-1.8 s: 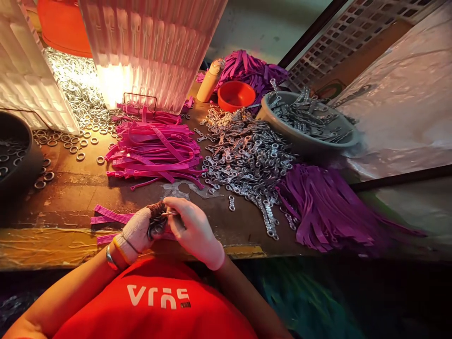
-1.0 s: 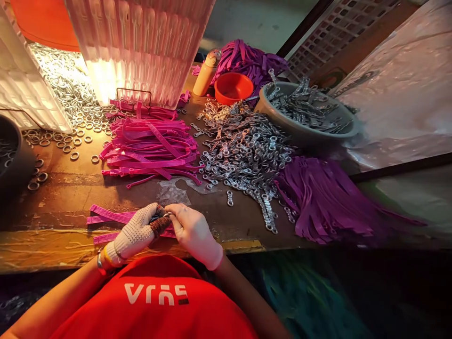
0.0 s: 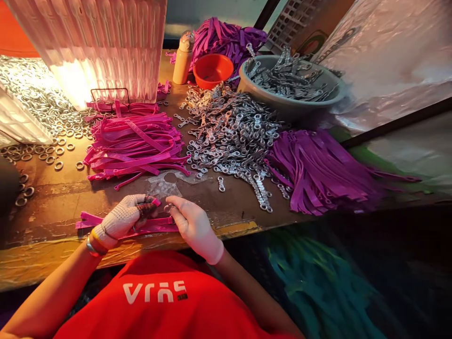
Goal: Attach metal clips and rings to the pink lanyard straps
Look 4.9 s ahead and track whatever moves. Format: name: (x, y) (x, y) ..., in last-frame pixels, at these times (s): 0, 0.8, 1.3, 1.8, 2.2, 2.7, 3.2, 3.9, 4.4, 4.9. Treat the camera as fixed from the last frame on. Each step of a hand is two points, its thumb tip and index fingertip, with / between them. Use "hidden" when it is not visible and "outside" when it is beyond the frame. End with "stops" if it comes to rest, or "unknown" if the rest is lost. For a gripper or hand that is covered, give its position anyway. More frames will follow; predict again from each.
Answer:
handful of metal rings: (145, 211) (151, 216) (151, 216) (141, 227) (143, 233) (141, 236) (142, 236) (128, 229) (143, 222) (173, 246)
metal clip: (167, 207) (160, 210) (167, 210) (176, 211) hidden hidden hidden hidden hidden hidden
metal clip: hidden hidden hidden (206, 184) (189, 196) (158, 217) (159, 212) (133, 219) (176, 201) (188, 217)
left hand: (158, 203)/(158, 212) (159, 214)/(153, 223) (160, 210)/(157, 214) (145, 204)/(158, 207) (152, 216)/(153, 220) (147, 210)/(156, 220) (152, 218)/(157, 222) (138, 208)/(134, 214) (151, 207)/(156, 208) (190, 230)/(183, 235)
right hand: (171, 210)/(164, 202) (164, 214)/(163, 207) (160, 218)/(167, 211) (209, 188)/(208, 183) (157, 220)/(143, 213) (156, 221)/(153, 209) (156, 213)/(156, 202) (139, 216)/(132, 214) (181, 204)/(174, 197) (189, 222)/(182, 210)

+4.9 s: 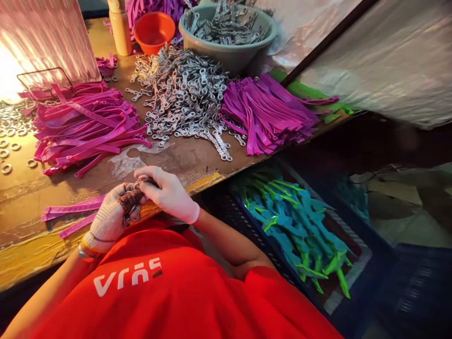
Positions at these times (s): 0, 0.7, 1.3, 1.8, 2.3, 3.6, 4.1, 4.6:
handful of metal rings: (131, 209) (121, 214) (105, 192) (89, 191) (91, 188) hidden hidden hidden
pink lanyard strap: hidden hidden (89, 151) (91, 166) (87, 163) (121, 246) (125, 253) (105, 246)
left hand: (143, 191)/(142, 199) (130, 190)/(127, 196) (107, 171)/(111, 171) (96, 180)/(93, 173) (91, 171)/(88, 174) (114, 218)/(114, 220) (121, 222)/(122, 222) (80, 229)/(82, 242)
right hand: (142, 185)/(134, 177) (132, 195)/(136, 202) (121, 150)/(123, 149) (125, 177)/(126, 175) (104, 181)/(106, 180) unknown

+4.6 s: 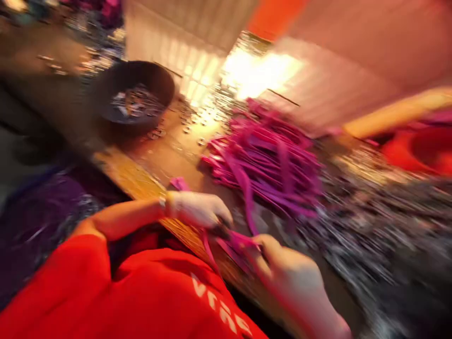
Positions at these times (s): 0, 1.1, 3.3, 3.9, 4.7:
handful of metal rings: hidden hidden (251, 261) (253, 268) (252, 247)
pink lanyard strap: (210, 250) (243, 193) stops
metal clip: hidden (366, 258) hidden (286, 263) (271, 252)
right hand: (249, 247)/(254, 253) (365, 261)/(365, 257) (275, 272)/(267, 252) (286, 270)/(287, 254) (276, 257)/(263, 253)

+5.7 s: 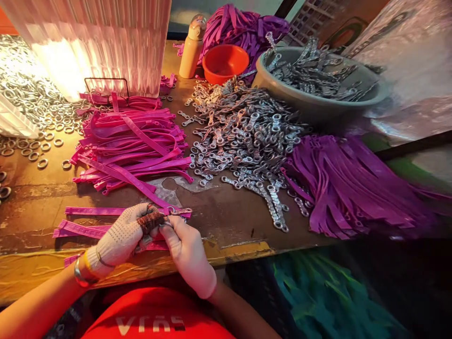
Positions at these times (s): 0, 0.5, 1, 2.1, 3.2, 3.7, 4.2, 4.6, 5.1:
handful of metal rings: (147, 235) hidden hidden (124, 241) hidden hidden hidden (118, 235) (129, 238)
pink lanyard strap: (127, 176) (128, 179) (124, 183) (111, 198) (90, 202) (125, 190) (76, 219) stops
metal clip: (164, 221) (179, 221) (189, 224) (145, 223) hidden hidden (172, 222) (172, 222) hidden
metal clip: hidden hidden hidden hidden hidden hidden hidden (203, 169) (153, 215)
left hand: (160, 213)/(155, 228) (162, 211)/(172, 206) (153, 210)/(162, 200) (131, 217)/(135, 237) (133, 228)/(139, 230) (142, 233)/(146, 242) (105, 217)/(105, 213) (126, 210)/(139, 206) (138, 217)/(147, 217)
right hand: (164, 225)/(158, 229) (186, 225)/(180, 218) (195, 225)/(187, 219) (151, 225)/(140, 216) (143, 230)/(131, 213) (150, 239)/(159, 231) (183, 202)/(187, 196) (207, 175)/(204, 168) (156, 218)/(150, 205)

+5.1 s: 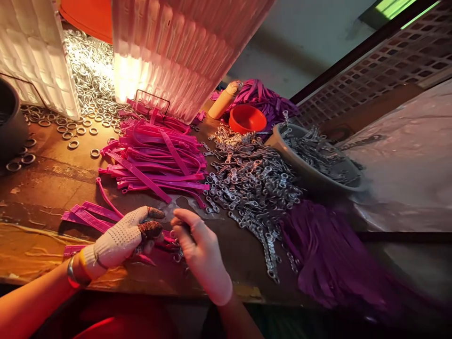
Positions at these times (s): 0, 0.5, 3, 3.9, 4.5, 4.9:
pink lanyard strap: (141, 176) (141, 176) hidden (126, 200) (120, 210) (153, 229)
metal clip: (175, 224) (170, 222) hidden (167, 228) (176, 231) (181, 233)
left hand: (163, 221)/(164, 224) (162, 223)/(157, 232) unknown
right hand: (178, 228)/(174, 214) (165, 223)/(166, 215) unknown

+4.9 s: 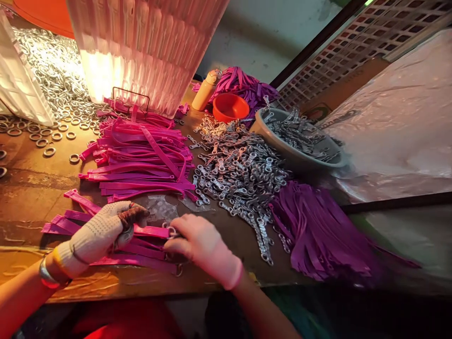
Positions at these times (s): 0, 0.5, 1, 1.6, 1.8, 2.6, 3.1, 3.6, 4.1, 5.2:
handful of metal rings: hidden (132, 240) (137, 243) (131, 256) (138, 251) (148, 243) hidden hidden hidden hidden
pink lanyard strap: (141, 231) (99, 213) (99, 213) (99, 213) (99, 213) (99, 213) (99, 213) (99, 213) (99, 213) hidden
pink lanyard strap: hidden hidden hidden hidden hidden hidden hidden (138, 194) (121, 206) (137, 217)
metal clip: (172, 231) (179, 221) (179, 221) (179, 221) (179, 221) (179, 221) (179, 221) (179, 221) hidden hidden
metal clip: hidden (202, 193) (166, 227) (155, 239) (152, 245) (161, 231) (196, 207) (203, 214) hidden (179, 221)
left hand: (146, 213)/(148, 222) (156, 223)/(156, 222) (159, 231)/(163, 223) (157, 239)/(159, 230) (157, 237)/(160, 230) (151, 244)/(153, 229) (188, 214)/(184, 213) (182, 204)/(186, 206) (164, 228)/(157, 241) (89, 212)/(104, 207)
right hand: (168, 232)/(177, 228) (205, 195)/(204, 190) (163, 232)/(164, 212) (157, 243)/(148, 228) (151, 246)/(142, 240) (165, 233)/(156, 222) (196, 211)/(187, 212) (205, 215)/(199, 207) (174, 227)/(163, 220) (165, 251)/(179, 245)

